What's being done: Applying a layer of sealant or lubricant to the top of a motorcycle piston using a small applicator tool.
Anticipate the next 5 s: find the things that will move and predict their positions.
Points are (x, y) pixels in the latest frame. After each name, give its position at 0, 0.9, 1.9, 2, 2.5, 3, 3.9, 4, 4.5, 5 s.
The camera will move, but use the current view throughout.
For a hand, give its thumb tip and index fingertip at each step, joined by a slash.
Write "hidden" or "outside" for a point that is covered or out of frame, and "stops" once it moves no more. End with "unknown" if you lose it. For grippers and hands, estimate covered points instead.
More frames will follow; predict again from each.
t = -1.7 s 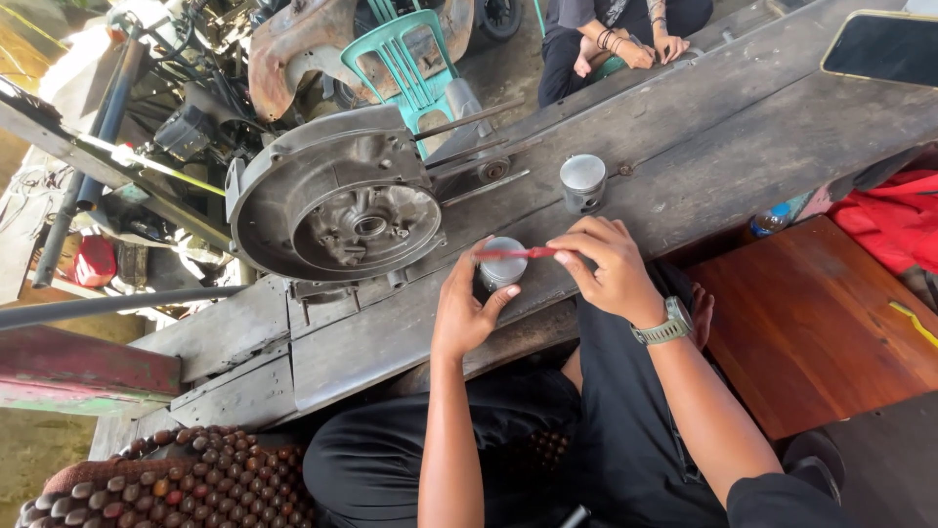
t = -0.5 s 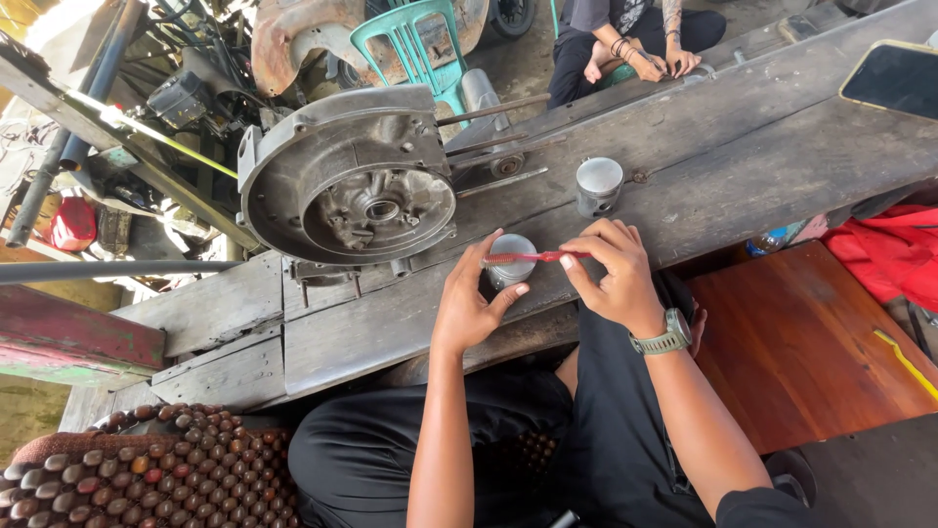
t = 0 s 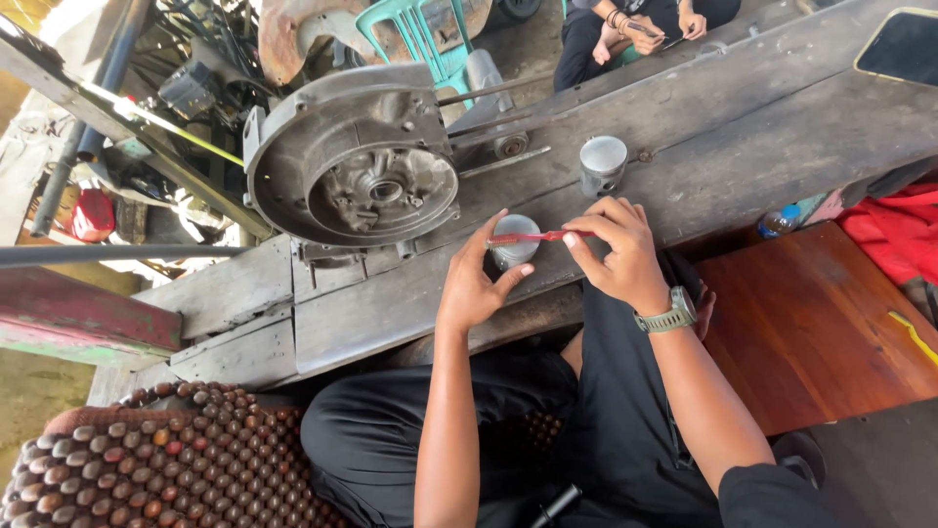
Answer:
small red-handled brush: (541, 236) (540, 241) (545, 228) (546, 229) (548, 225) (550, 230) (561, 226) (547, 243) (566, 227) (544, 250)
left hand: (533, 271)/(505, 212) (534, 273)/(507, 217) (536, 271)/(509, 220) (536, 272)/(510, 221) (535, 270)/(506, 219) (534, 279)/(502, 235) (535, 278)/(509, 230) stops
right hand: (567, 230)/(564, 232) (564, 234)/(564, 239) (573, 228)/(571, 230) (572, 229)/(572, 225) (572, 226)/(583, 229) (578, 231)/(590, 240) (590, 227)/(601, 238) (574, 241)/(589, 251) (595, 227)/(607, 237) (576, 244)/(585, 251)

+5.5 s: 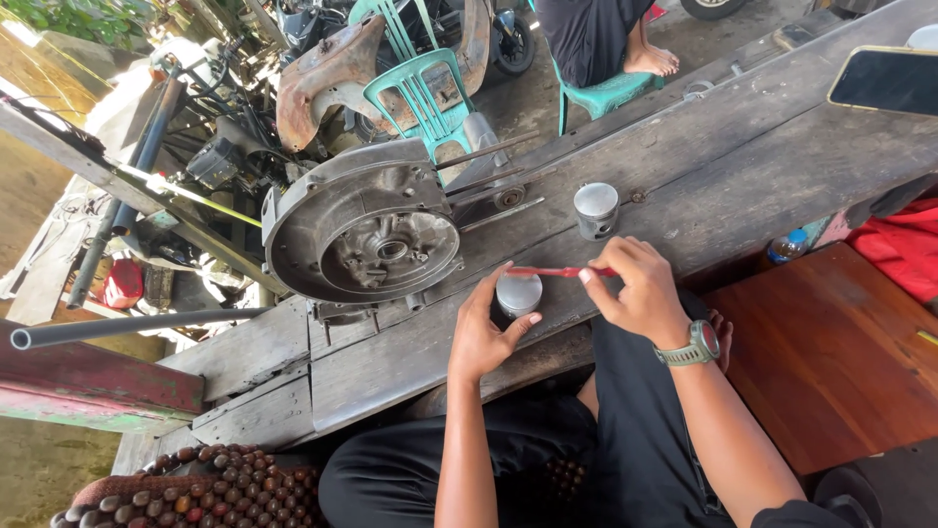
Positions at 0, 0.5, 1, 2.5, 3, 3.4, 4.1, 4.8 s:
right hand: (586, 271)/(594, 274) (582, 273)/(590, 276) (572, 271)/(563, 270) (576, 275)/(568, 274) (566, 278)/(567, 275) (562, 280)/(569, 281) (563, 277)/(569, 280) (578, 271)/(586, 262)

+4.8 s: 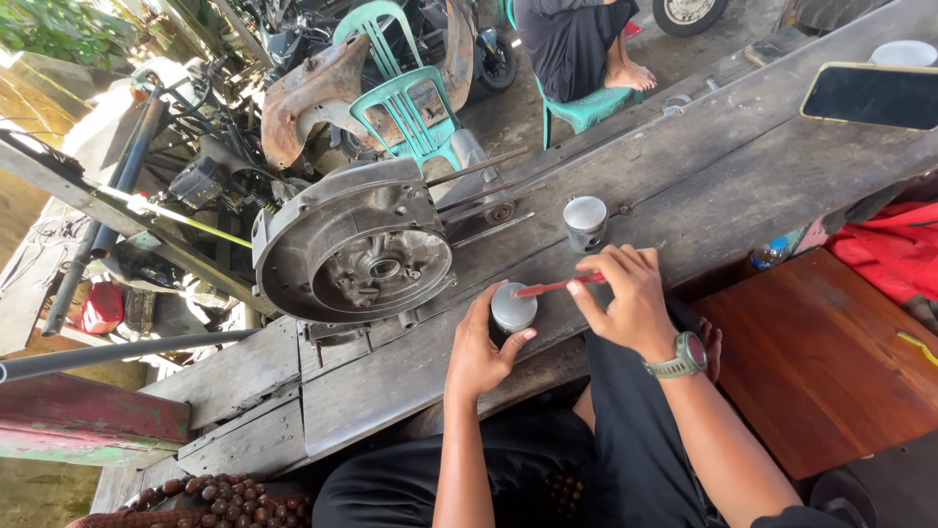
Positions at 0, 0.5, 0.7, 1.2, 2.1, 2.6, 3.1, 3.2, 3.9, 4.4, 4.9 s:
small red-handled brush: (560, 285) (538, 305) (559, 282) (552, 291) (533, 306) (555, 284) (556, 285) (534, 307) (556, 285) (538, 303) (556, 286)
right hand: (571, 285)/(579, 275) (550, 301)/(564, 298) (573, 281)/(587, 280) (561, 292)/(578, 289) (544, 303)/(559, 298) (569, 284)/(582, 282) (570, 283)/(586, 282) (551, 299)/(566, 296) (570, 284)/(586, 283) (551, 298)/(565, 297) (567, 285)/(583, 284)

